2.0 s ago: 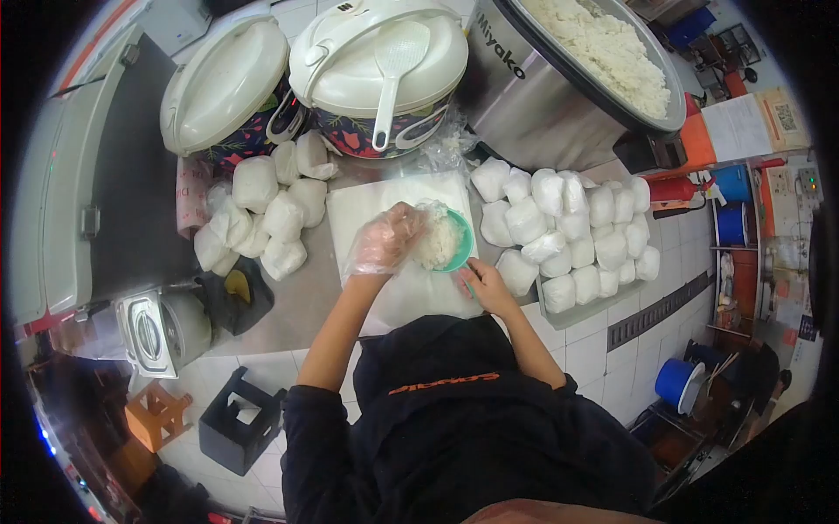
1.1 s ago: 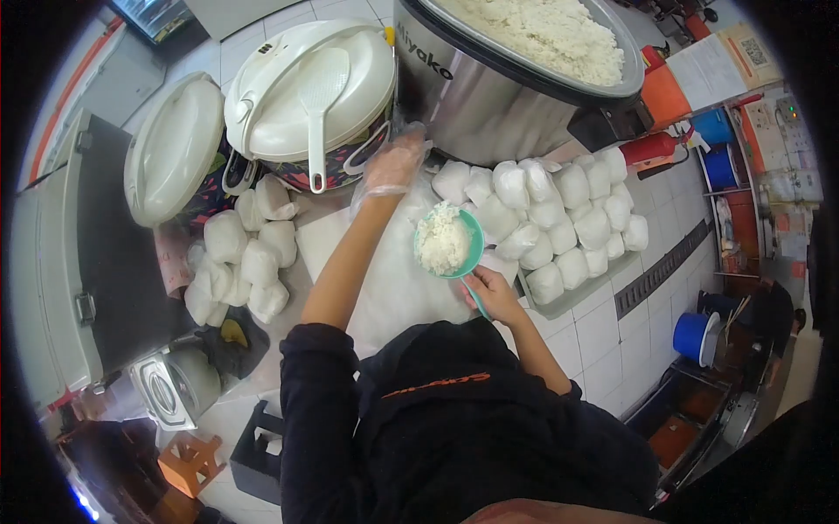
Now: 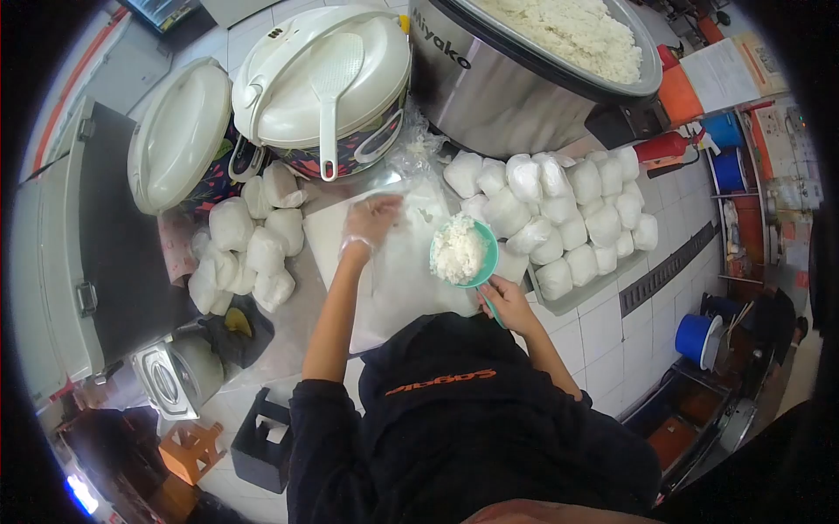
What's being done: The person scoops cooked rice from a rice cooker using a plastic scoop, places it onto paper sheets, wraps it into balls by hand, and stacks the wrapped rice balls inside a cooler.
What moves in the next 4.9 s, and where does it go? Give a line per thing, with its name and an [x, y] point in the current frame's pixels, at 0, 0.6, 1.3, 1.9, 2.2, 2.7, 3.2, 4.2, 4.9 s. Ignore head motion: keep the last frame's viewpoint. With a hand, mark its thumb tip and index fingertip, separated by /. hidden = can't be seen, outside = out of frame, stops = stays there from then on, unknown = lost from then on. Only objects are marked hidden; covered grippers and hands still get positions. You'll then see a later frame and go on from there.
teal plastic scoop: [468, 255] [461, 265] [459, 264] [435, 244] [404, 239] [392, 265] [394, 267] [582, 47] [582, 47]
clear plastic glove: [374, 220] [384, 238] [413, 157] [345, 262] [340, 318] [350, 313] [349, 312] [320, 364] [277, 234]
left hand: [390, 209]/[394, 200] [413, 226]/[409, 223] [430, 150]/[432, 145] [373, 240]/[358, 222] [384, 313]/[336, 275] [401, 314]/[336, 274] [403, 320]/[338, 275] [373, 363]/[318, 326] [334, 268]/[291, 228]
right hand: [482, 287]/[479, 293] [480, 295]/[475, 299] [479, 296]/[473, 296] [469, 273]/[468, 264] [442, 244]/[437, 232] [426, 299]/[399, 271] [423, 305]/[401, 274] [322, 324]/[323, 319] [307, 256]/[314, 220]

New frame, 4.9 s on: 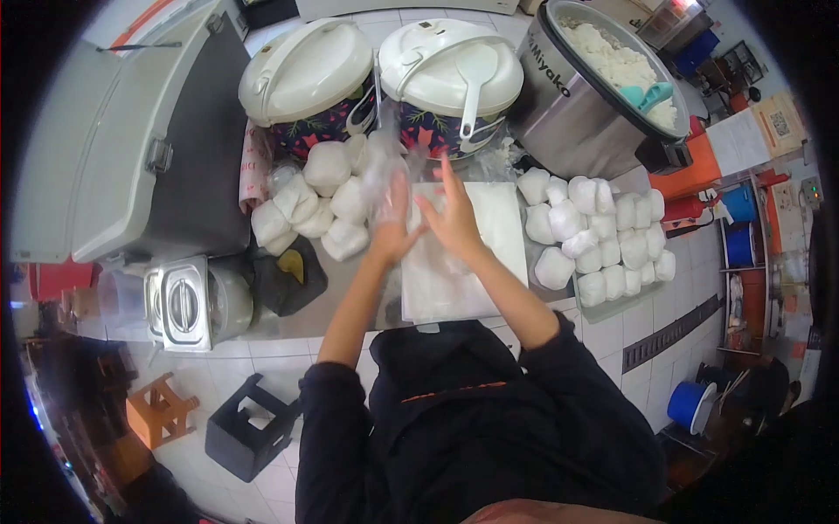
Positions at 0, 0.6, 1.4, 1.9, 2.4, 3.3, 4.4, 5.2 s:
white paper rice wrapper: [465, 252] [465, 252] [460, 249] [459, 252] [459, 251] [458, 261] [460, 256] [458, 268]
clear plastic glove: [389, 177] [363, 130] [369, 140] stops
left hand: [428, 223]/[399, 178] [390, 121]/[393, 136] [446, 301]/[439, 292] [444, 276]/[432, 272] [443, 307]/[439, 304] [418, 291]/[422, 287] [433, 233]/[433, 217] [399, 255]/[393, 248]
right hand: [422, 196]/[437, 169] [498, 353]/[497, 348] [481, 307]/[491, 297] [486, 300]/[495, 289] [494, 309]/[496, 298] [516, 298]/[515, 296] [475, 236]/[479, 229] [482, 271]/[485, 270]

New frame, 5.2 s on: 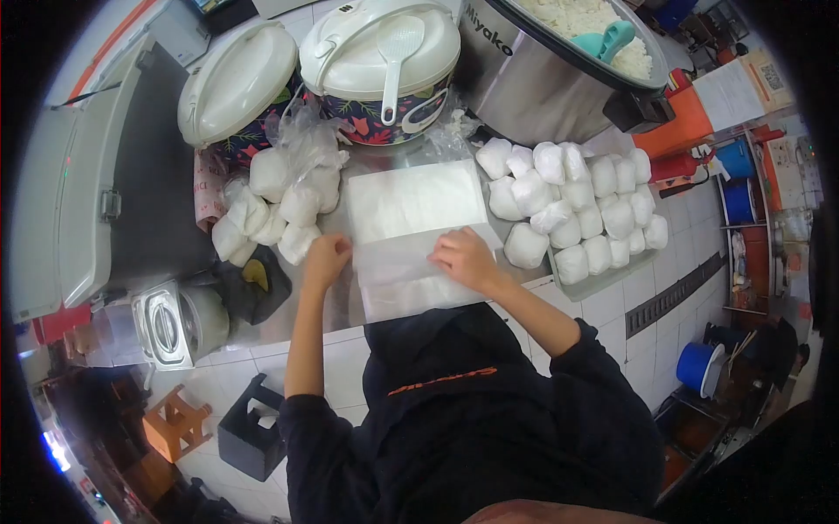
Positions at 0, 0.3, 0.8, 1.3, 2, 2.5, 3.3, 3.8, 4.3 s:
white paper rice wrapper: [419, 255] [422, 262] [420, 252] [418, 250] [423, 241] [424, 235] [449, 234] [347, 174] [98, 177]
left hand: [352, 251]/[346, 244] [419, 273]/[430, 251] [387, 270]/[389, 262] [392, 249]/[389, 239] [414, 249]/[411, 245] [414, 237]/[413, 231] [410, 187]/[402, 164] [403, 282]/[395, 252] [211, 343]/[227, 322]
right hand: [435, 260]/[438, 259] [434, 276]/[437, 272] [457, 262]/[449, 255] [443, 246]/[447, 238] [444, 228]/[450, 227] [433, 247]/[422, 239] [456, 226]/[455, 217] [358, 156]/[357, 143] [101, 192]/[108, 157]

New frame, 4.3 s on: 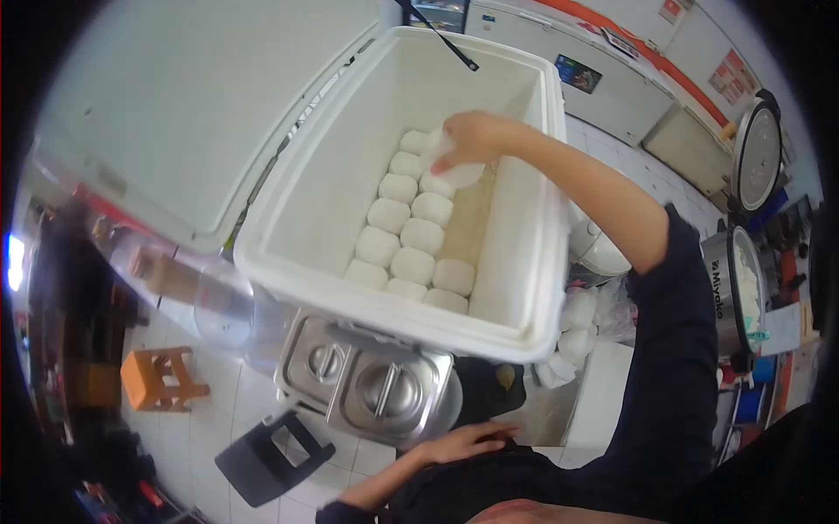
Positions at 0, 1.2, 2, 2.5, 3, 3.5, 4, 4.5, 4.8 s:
teal plastic scoop: [754, 333] [754, 333] [748, 331] [742, 327] [751, 328] [755, 305] [736, 313] [735, 298] [737, 318]
white paper rice wrapper: [455, 157] [461, 245] hidden hidden hidden hidden hidden hidden hidden
left hand: [504, 447]/[516, 428] [469, 438]/[480, 426] [610, 412]/[611, 389] unknown
right hand: [443, 181]/[457, 142] [447, 220]/[448, 208] [743, 334]/[744, 339] [741, 333]/[739, 332] [752, 337]/[751, 339] [760, 321]/[758, 317] [737, 325]/[736, 327] [738, 302]/[736, 301] [738, 328]/[739, 330]

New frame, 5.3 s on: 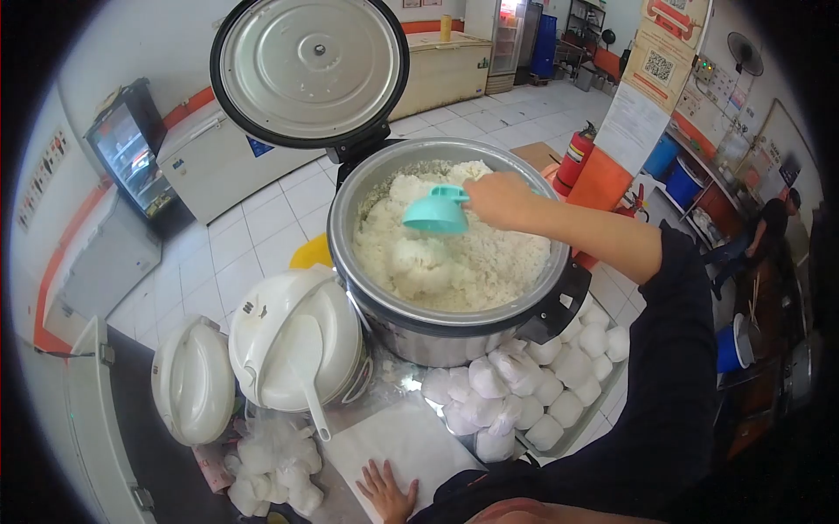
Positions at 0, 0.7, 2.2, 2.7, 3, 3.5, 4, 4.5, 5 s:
teal plastic scoop: [437, 212] [437, 238] [460, 220] [403, 452] [426, 232] [432, 267] [424, 273] [421, 275] [449, 362]
right hand: [468, 217]/[476, 213] [471, 238]/[480, 229] [501, 243]/[524, 251] [443, 460]/[439, 457] [465, 283]/[479, 286] [467, 267]/[483, 257] [461, 274]/[479, 262] [457, 283]/[481, 278] [497, 381]/[503, 385]

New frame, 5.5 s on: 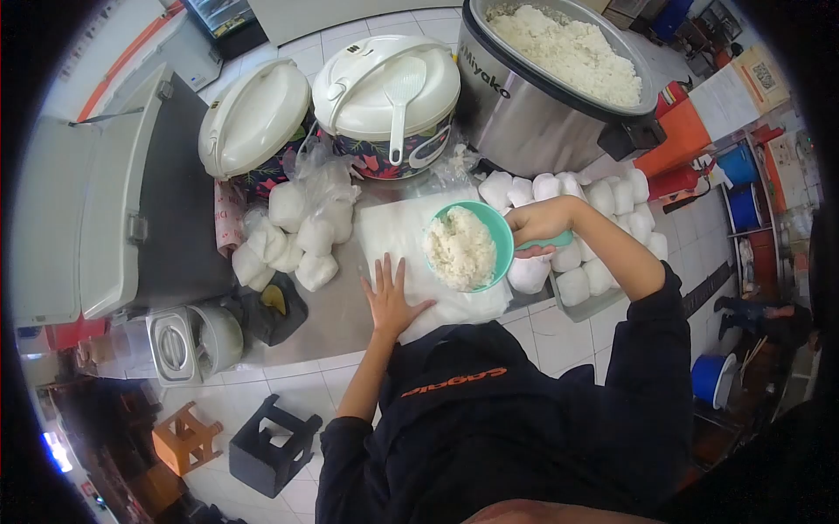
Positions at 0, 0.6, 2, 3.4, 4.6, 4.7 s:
teal plastic scoop: [472, 246] [459, 272] [453, 247] [493, 229] stops
clear plastic glove: [321, 179] [321, 179] [322, 166] [470, 174] [416, 204] [416, 205]
left hand: [433, 302]/[400, 260] [389, 277]/[385, 271] [320, 169]/[312, 162] [471, 193]/[474, 186] [419, 205]/[419, 204] [418, 205]/[416, 204]
right hand: [510, 253]/[514, 257] [493, 279]/[492, 284] [459, 269]/[457, 281] [500, 250]/[497, 259] stops

